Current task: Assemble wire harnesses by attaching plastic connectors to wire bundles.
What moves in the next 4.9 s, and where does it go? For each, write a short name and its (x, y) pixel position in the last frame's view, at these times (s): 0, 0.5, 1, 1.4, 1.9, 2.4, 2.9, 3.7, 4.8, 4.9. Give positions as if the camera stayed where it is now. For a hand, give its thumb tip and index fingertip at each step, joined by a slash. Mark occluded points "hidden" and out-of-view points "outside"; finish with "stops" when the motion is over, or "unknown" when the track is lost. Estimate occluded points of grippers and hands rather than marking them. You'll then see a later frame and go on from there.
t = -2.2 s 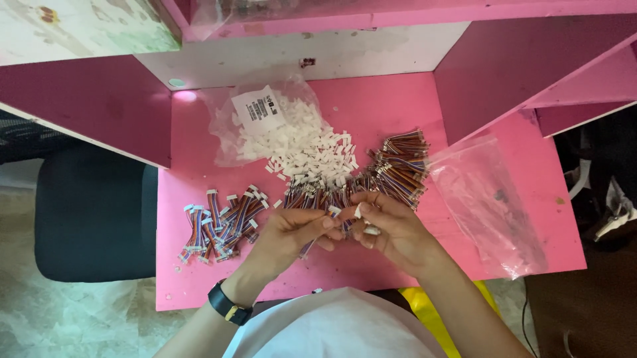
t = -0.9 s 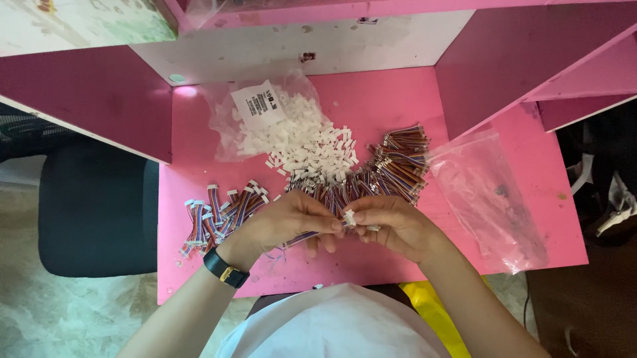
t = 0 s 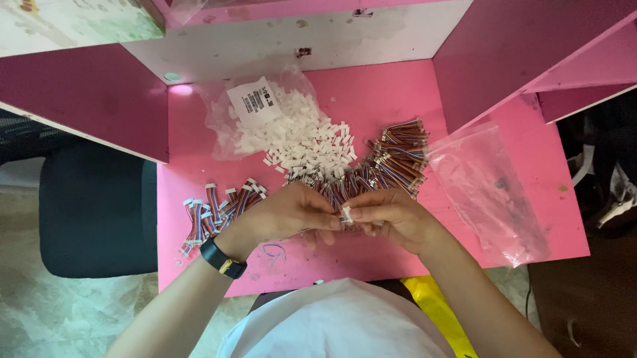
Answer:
multicolored wire bundle: (311, 228) (325, 213) (326, 210) (322, 208) (288, 210) (254, 211) stops
multicolored wire bundle: hidden hidden hidden hidden hidden (340, 191) (332, 202) (335, 234) (327, 202) (328, 201)
white plastic connector: (346, 213) (341, 207) (341, 208) (337, 207) (295, 203) (254, 200) stops
left hand: (332, 224)/(337, 226) (332, 218)/(336, 231) (325, 225)/(322, 236) (327, 217)/(322, 230) (252, 200)/(246, 185) (349, 205)/(353, 214) (327, 174)/(340, 185) (353, 216)/(349, 232) (339, 182)/(348, 186) (341, 186)/(350, 189)
right hand: (357, 216)/(348, 206) (342, 218)/(340, 208) (344, 218)/(343, 208) (338, 216)/(335, 208) (391, 210)/(402, 206) (359, 209)/(361, 212) (355, 216)/(349, 216) (342, 191)/(341, 201) (362, 179)/(350, 164) (366, 173)/(353, 166)

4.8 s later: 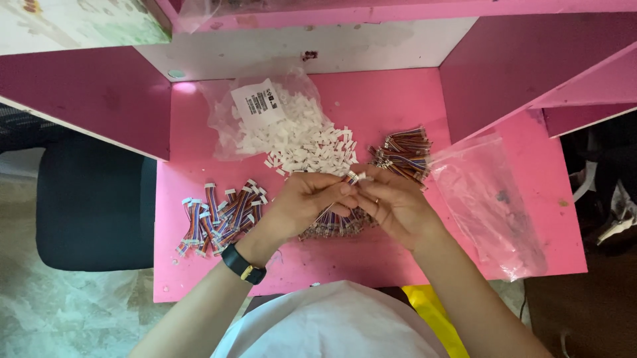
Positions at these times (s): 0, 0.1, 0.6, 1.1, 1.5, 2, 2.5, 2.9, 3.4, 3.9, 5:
multicolored wire bundle: (329, 207) (331, 206) (327, 215) (326, 212) (314, 223) (313, 223) (310, 222) (306, 223) (310, 224) (316, 225) (327, 210)
white plastic connector: (361, 176) (363, 173) (356, 187) (357, 197) (356, 205) (354, 205) (352, 208) (350, 210) (349, 214) (346, 213) (345, 207)
left hand: (343, 188)/(352, 192) (346, 192)/(354, 195) (344, 198)/(355, 201) (342, 206)/(354, 208) (342, 215)/(346, 219) (340, 217)/(343, 221) (340, 213)/(340, 220) (336, 216)/(338, 222) (336, 217)/(339, 222) (335, 223)/(337, 226) (335, 217)/(343, 227)
right hand: (366, 185)/(355, 169) (371, 179)/(358, 171) (368, 193)/(356, 185) (367, 206)/(357, 190) (368, 206)/(359, 194) (365, 207)/(356, 195) (363, 212)/(353, 199) (360, 212)/(352, 200) (358, 219)/(351, 206) (355, 217)/(350, 206) (349, 215)/(345, 203)

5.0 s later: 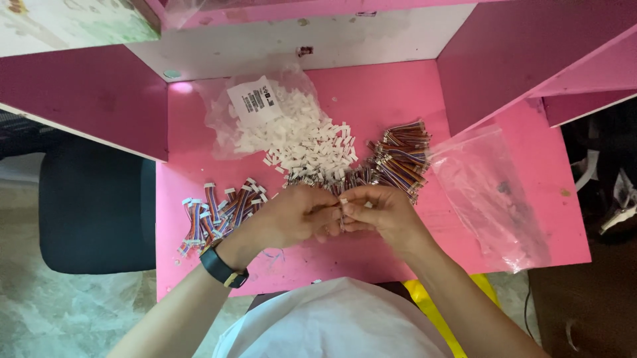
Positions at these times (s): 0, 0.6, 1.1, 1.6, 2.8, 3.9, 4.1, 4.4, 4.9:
multicolored wire bundle: (323, 207) (283, 201) (261, 207) (242, 212) stops
multicolored wire bundle: hidden hidden hidden hidden (325, 177) (332, 229) (331, 229) (333, 225) (329, 217)
white plastic connector: (342, 204) (296, 200) hidden hidden hidden hidden hidden hidden hidden
handful of white plastic connectors: hidden hidden (328, 140) (344, 152) (357, 217) (370, 210) (363, 207) hidden hidden
left hand: (333, 213)/(341, 223) (287, 212)/(295, 207) (240, 210)/(234, 200) (342, 215)/(345, 201) (333, 164)/(329, 183) (351, 211)/(350, 222) (351, 211)/(347, 225) (356, 206)/(346, 224) (345, 196)/(350, 203)
right hand: (347, 212)/(343, 199) (326, 196)/(328, 194) (310, 154)/(318, 136) (337, 125)/(332, 122) (340, 203)/(343, 212) (348, 189)/(342, 192) (347, 188)/(340, 191) (349, 186)/(345, 189) (356, 179)/(353, 185)

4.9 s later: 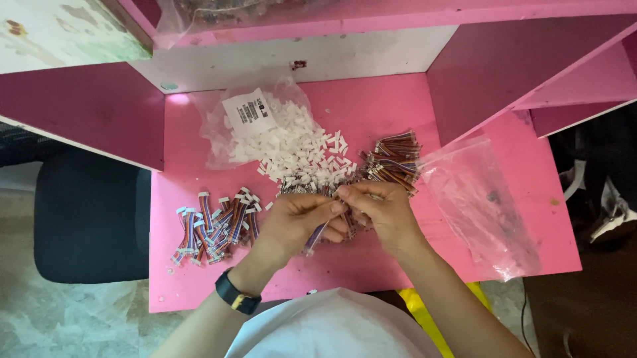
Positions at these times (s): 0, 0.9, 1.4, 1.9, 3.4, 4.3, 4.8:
multicolored wire bundle: (320, 229) (316, 231) (315, 231) (298, 242) (332, 226) (325, 227) (321, 231)
handful of white plastic connectors: hidden (368, 230) (367, 238) (373, 236) (371, 211) (367, 216) (362, 225)
left hand: (335, 208)/(340, 214) (327, 220)/(333, 220) (326, 227)/(335, 227) (328, 232)/(330, 236) (329, 217)/(333, 230) (328, 228)/(316, 250) (319, 238)/(323, 245)
right hand: (347, 191)/(344, 197) (350, 217)/(343, 205) (344, 227)/(334, 217) (350, 227)/(341, 216) (348, 219)/(342, 211) (340, 224)/(339, 216) (341, 236)/(337, 227)

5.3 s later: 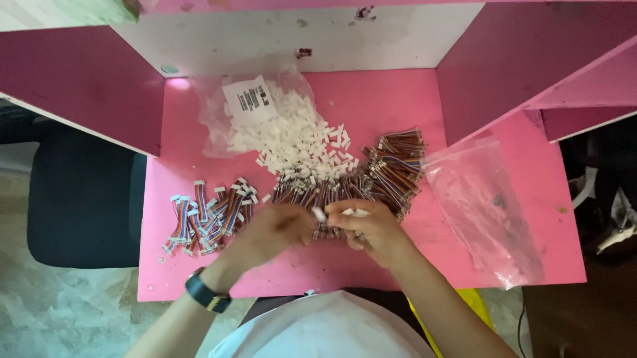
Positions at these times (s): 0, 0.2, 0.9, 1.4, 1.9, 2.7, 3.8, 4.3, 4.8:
multicolored wire bundle: (301, 219) (286, 218) (234, 216) stops
multicolored wire bundle: hidden hidden (315, 229) (338, 221) (337, 218) (340, 201) (342, 245) (334, 241) (331, 248)
handful of white plastic connectors: (356, 213) (395, 209) (334, 249) (368, 260) (366, 240) (376, 231) (386, 208) hidden hidden
left hand: (312, 223)/(316, 233) (235, 199)/(234, 201) (315, 233)/(317, 227) (322, 214)/(338, 220) (332, 203)/(346, 203) (349, 223)/(353, 226) (359, 227)/(356, 241) (352, 224)/(352, 237) (348, 227)/(346, 241)
right hand: (331, 216)/(328, 211) (395, 178)/(381, 193) (316, 221)/(314, 231) (351, 240)/(350, 246) (346, 242)/(343, 245) (354, 234)/(353, 239) (363, 207)/(356, 206) (356, 205)/(352, 212) (345, 207)/(340, 216)

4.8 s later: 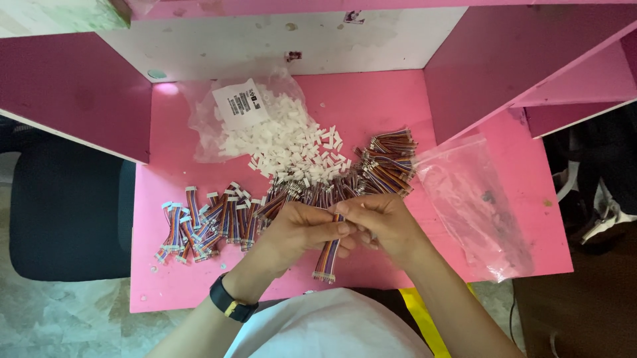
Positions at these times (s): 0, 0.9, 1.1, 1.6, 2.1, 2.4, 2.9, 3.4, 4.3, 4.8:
multicolored wire bundle: (329, 249) (317, 231) (326, 234) (323, 235) (318, 245) (317, 244) (314, 241) (311, 242) stops
handful of white plastic connectors: hidden (371, 226) (373, 230) (379, 243) (382, 247) (382, 247) (380, 244) (378, 245) (375, 228) (379, 246)
white plastic connector: hidden (358, 206) (345, 209) (348, 231) (347, 235) (347, 234) (343, 230) stops
left hand: (346, 227)/(345, 241) (326, 218)/(335, 216) (334, 229)/(343, 227) (338, 239)/(348, 238) (334, 243)/(336, 248) (335, 240)/(335, 247) (332, 236)/(330, 245) (333, 239)/(330, 247) (333, 244)/(328, 253) (331, 239)/(330, 245)
right hand: (342, 207)/(337, 216) (361, 202)/(334, 195) (354, 212)/(342, 200) (351, 232)/(344, 229) (354, 238)/(345, 229) (358, 238)/(346, 227) (352, 235)/(345, 224) (349, 237)/(342, 224) (350, 246)/(345, 232) (351, 239)/(345, 227)

